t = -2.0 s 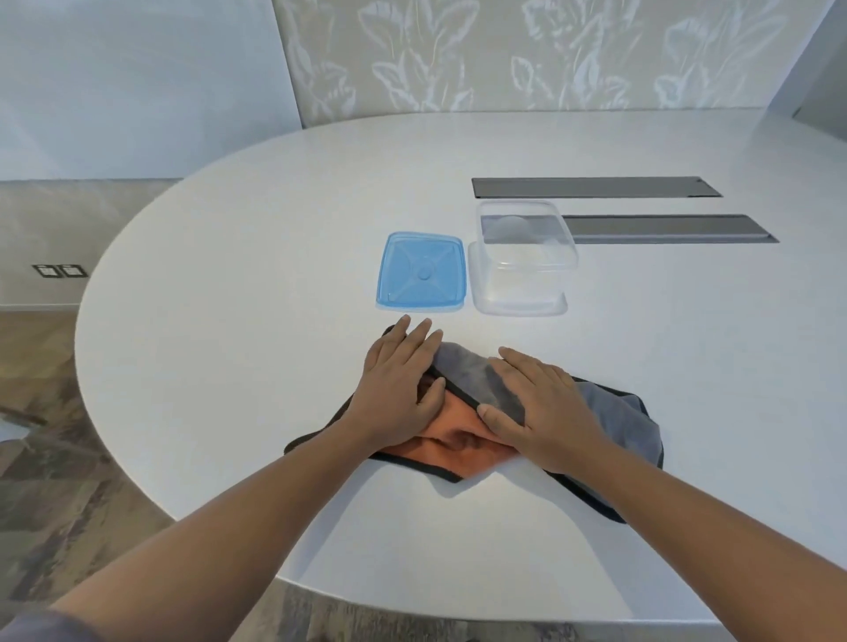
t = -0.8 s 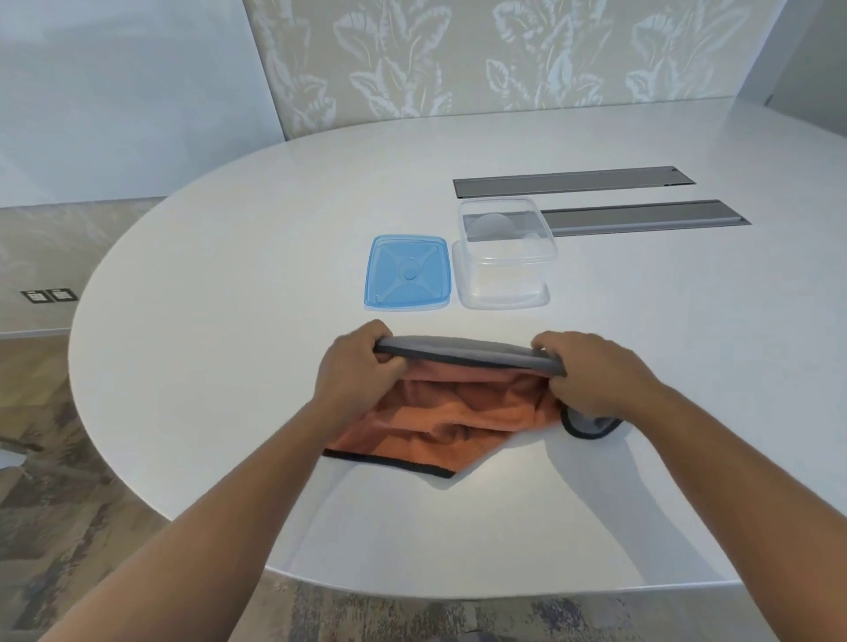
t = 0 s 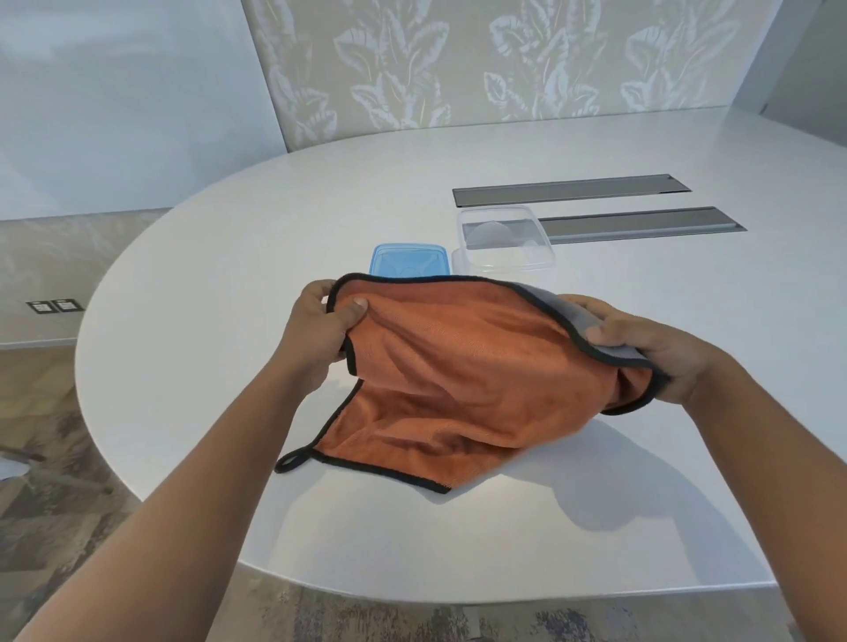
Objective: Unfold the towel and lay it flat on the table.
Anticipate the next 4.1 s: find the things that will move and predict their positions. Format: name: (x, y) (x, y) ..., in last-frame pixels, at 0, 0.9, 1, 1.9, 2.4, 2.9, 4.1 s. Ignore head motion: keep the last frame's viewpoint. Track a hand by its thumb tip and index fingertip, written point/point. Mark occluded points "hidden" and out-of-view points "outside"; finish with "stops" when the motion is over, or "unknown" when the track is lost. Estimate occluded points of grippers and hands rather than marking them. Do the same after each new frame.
orange and gray towel: (463, 377) (453, 390) (452, 391) (455, 390) (469, 406) (485, 422) (491, 448)
left hand: (360, 302)/(347, 290) (483, 448)/(469, 389) (486, 449)/(467, 385) (495, 449)/(456, 384) (485, 447)/(451, 384) (482, 491)/(452, 391) (490, 456)/(440, 376)
right hand: (584, 344)/(547, 314) (563, 433)/(536, 343) (568, 428)/(539, 339) (548, 399)/(566, 309) (563, 376)/(581, 316) (586, 425)/(589, 339) (527, 390)/(552, 343)

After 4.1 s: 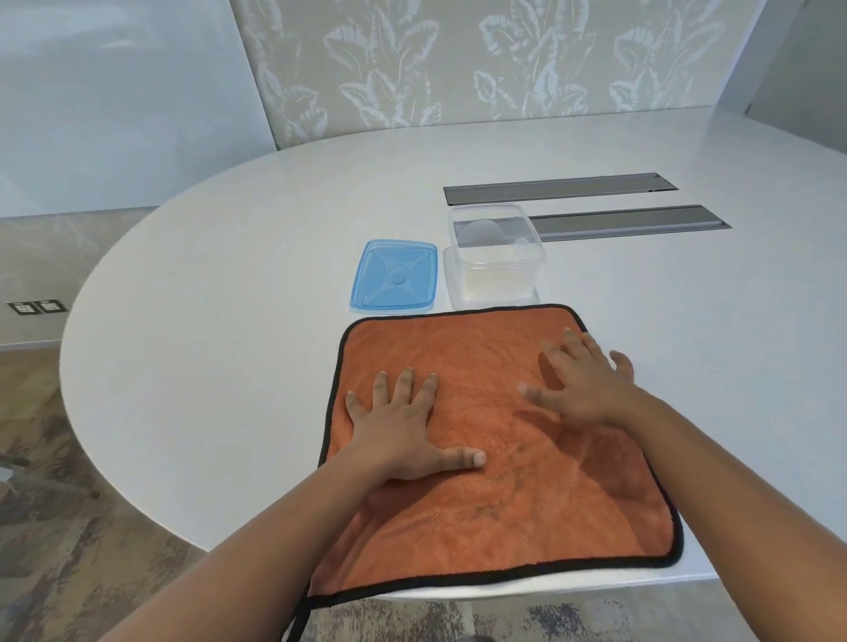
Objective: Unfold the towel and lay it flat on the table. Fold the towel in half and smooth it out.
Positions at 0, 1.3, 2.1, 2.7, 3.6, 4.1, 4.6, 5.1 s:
orange and gray towel: (483, 443) (476, 441) (476, 443) (477, 435) (472, 358) (474, 364) (472, 365) (464, 369)
left hand: (483, 451)/(433, 373) (433, 350)/(410, 324) (357, 336)/(362, 330) (363, 324)/(366, 321) (356, 327)/(355, 321) (367, 378)/(352, 360) (372, 379)/(355, 369) (348, 381)/(345, 361)
right hand: (519, 386)/(543, 339) (504, 349)/(521, 320) (562, 334)/(564, 320) (570, 316)/(550, 312) (575, 304)/(574, 305) (593, 343)/(583, 337) (570, 343)/(571, 337) (589, 352)/(576, 340)

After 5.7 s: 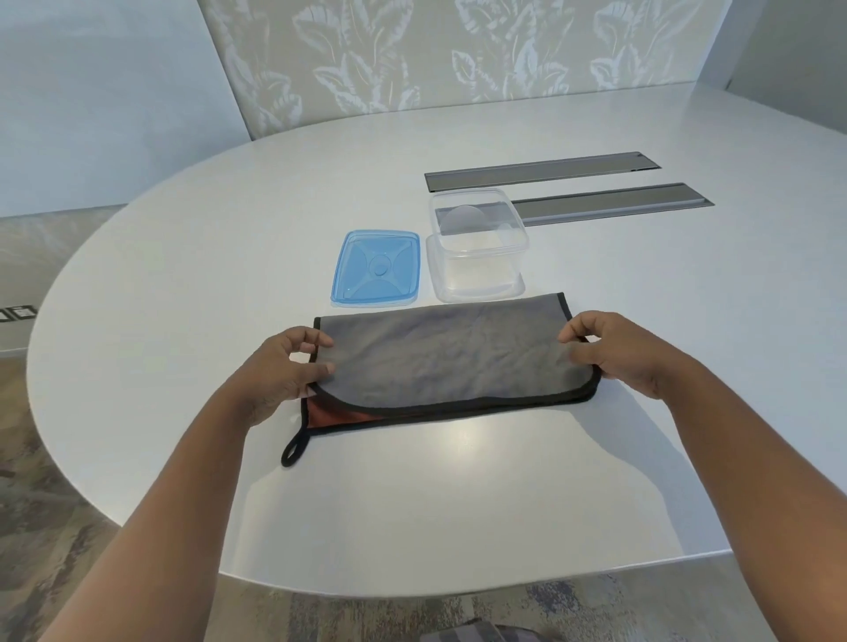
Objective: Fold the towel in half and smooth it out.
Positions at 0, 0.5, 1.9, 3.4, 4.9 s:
left hand: (336, 371)/(333, 351) (323, 394)/(334, 356) (316, 359)/(326, 346) (428, 354)/(391, 313) (335, 359)/(310, 367)
right hand: (569, 356)/(563, 346) (590, 352)/(568, 340) (486, 341)/(494, 311) (491, 333)/(514, 303) (429, 316)/(441, 292)

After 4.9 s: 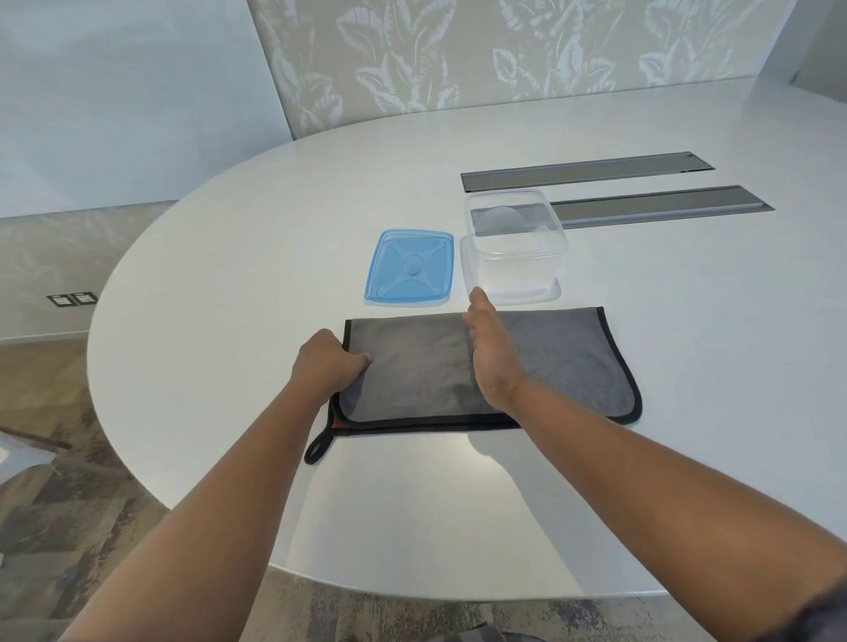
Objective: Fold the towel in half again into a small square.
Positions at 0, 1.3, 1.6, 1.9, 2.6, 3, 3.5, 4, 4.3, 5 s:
orange and gray towel: (480, 369) (516, 347) (543, 345) (554, 354) (557, 365) (536, 365) (511, 367) (476, 372) stops
left hand: (367, 356)/(342, 363) (453, 289)/(450, 263) (492, 286)/(484, 274) (511, 286)/(502, 300) (526, 320)/(515, 309) (577, 415)/(551, 344) (526, 427)/(522, 346) (475, 392)/(469, 342) (462, 368)/(446, 326) (494, 393)/(470, 335)
right hand: (462, 318)/(475, 294) (526, 321)/(513, 304) (572, 317)/(565, 311) (596, 330)/(586, 334) (597, 323)/(603, 341) (595, 329)/(603, 335) (532, 348)/(550, 317) (491, 344)/(519, 313) stops

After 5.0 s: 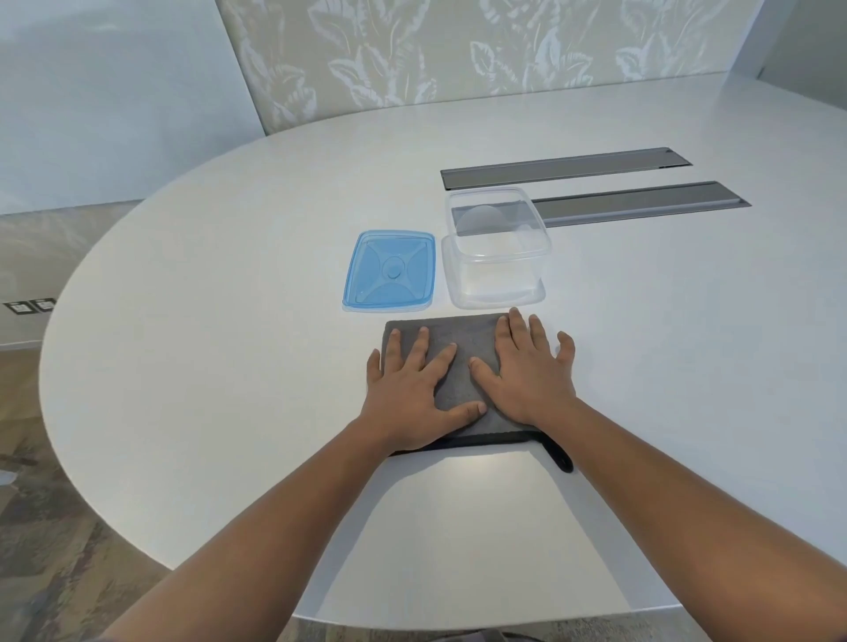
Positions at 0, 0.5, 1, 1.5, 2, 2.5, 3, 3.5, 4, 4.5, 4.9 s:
orange and gray towel: (461, 380) (463, 380) (460, 379) (463, 377) (473, 374) (496, 373) (496, 376) (487, 372) stops
left hand: (480, 403)/(454, 342) (473, 408)/(448, 331) (434, 397)/(407, 327) (443, 369)/(410, 338) (461, 339)/(437, 304) (498, 358)/(479, 312) (537, 386)/(508, 324) (503, 374)/(500, 325) (496, 358)/(491, 305) (484, 334)/(474, 300) (469, 340)/(456, 334)
right hand: (476, 356)/(503, 316) (425, 318)/(436, 293) (432, 326)/(439, 305) (443, 325)/(436, 309) (446, 320)/(429, 316) (490, 340)/(477, 332) (510, 338)/(514, 317) (491, 352)/(479, 343) (483, 352)/(499, 320) (483, 351)/(498, 328) (484, 360)/(503, 326)

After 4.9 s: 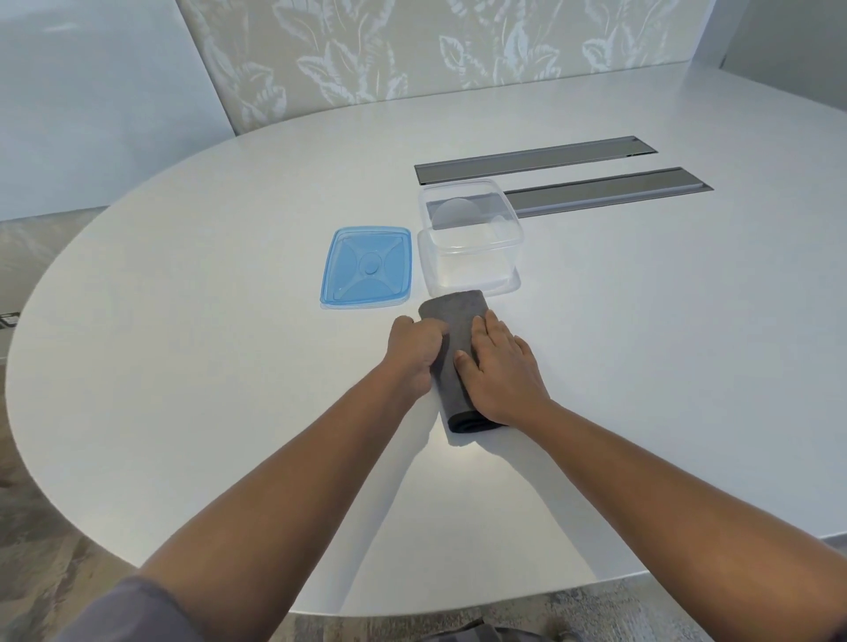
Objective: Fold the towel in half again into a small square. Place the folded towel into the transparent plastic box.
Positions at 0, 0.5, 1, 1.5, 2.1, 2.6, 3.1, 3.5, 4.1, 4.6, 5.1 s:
orange and gray towel: (464, 360) (467, 348) (457, 286) (459, 133) (466, 204) (465, 224) (468, 242) (474, 243) (471, 246) (471, 241) (468, 240)
left hand: (446, 331)/(434, 326) (460, 311)/(462, 310) (440, 244)/(447, 242) (442, 100)/(442, 90) (450, 168)/(442, 151) (454, 202)/(451, 168) (459, 228)/(474, 212) (469, 240)/(465, 230) (480, 246)/(482, 221) (491, 220)/(497, 216) (495, 250)/(495, 232)
right hand: (462, 350)/(479, 316) (473, 334)/(489, 300) (480, 252)/(468, 269) (486, 108)/(479, 113) (473, 165)/(486, 194) (477, 197)/(488, 214) (491, 217)/(490, 214) (502, 212)/(503, 182) (506, 228)/(505, 190) (502, 217)/(507, 189) (498, 227)/(503, 190)

